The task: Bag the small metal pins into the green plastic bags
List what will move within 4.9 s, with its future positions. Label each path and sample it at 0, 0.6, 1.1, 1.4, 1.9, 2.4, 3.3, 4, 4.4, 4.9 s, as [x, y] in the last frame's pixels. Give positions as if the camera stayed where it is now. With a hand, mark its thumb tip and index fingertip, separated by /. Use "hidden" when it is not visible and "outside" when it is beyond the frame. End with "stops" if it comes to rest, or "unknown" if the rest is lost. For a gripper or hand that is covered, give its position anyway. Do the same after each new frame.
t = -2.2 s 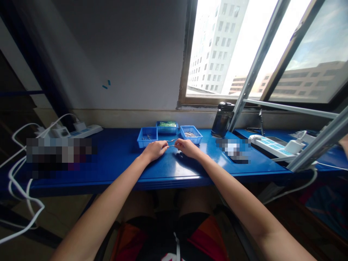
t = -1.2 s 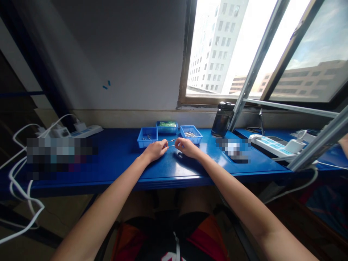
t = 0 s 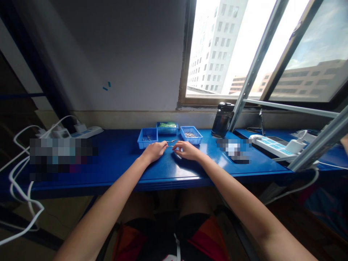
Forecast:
small metal pin with green plastic sleeve: [171, 146] [177, 137] [171, 139] hidden hidden hidden hidden hidden hidden hidden
right hand: [175, 152]/[172, 152] [179, 144]/[176, 139] [172, 144]/[170, 141] [168, 141]/[169, 143] [171, 149]/[170, 149] [174, 149]/[173, 148] [172, 148]/[171, 150] [172, 150]/[171, 151] [174, 148]/[174, 149] [175, 151]/[173, 150]

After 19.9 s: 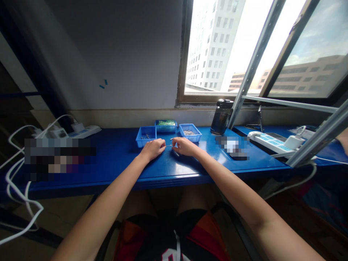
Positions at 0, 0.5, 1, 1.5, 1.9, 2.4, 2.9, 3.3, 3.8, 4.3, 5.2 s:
small metal pin with green plastic sleeve: [169, 146] [168, 144] [172, 136] [171, 139] hidden hidden hidden hidden hidden hidden hidden
right hand: [174, 148]/[173, 148] [173, 149]/[171, 149] [175, 141]/[172, 136] [176, 144]/[172, 138] [175, 144]/[169, 140] [175, 146]/[172, 146] [174, 147]/[171, 146] [169, 151]/[169, 148] [170, 149]/[169, 149] [171, 149]/[170, 150] [172, 147]/[171, 147]

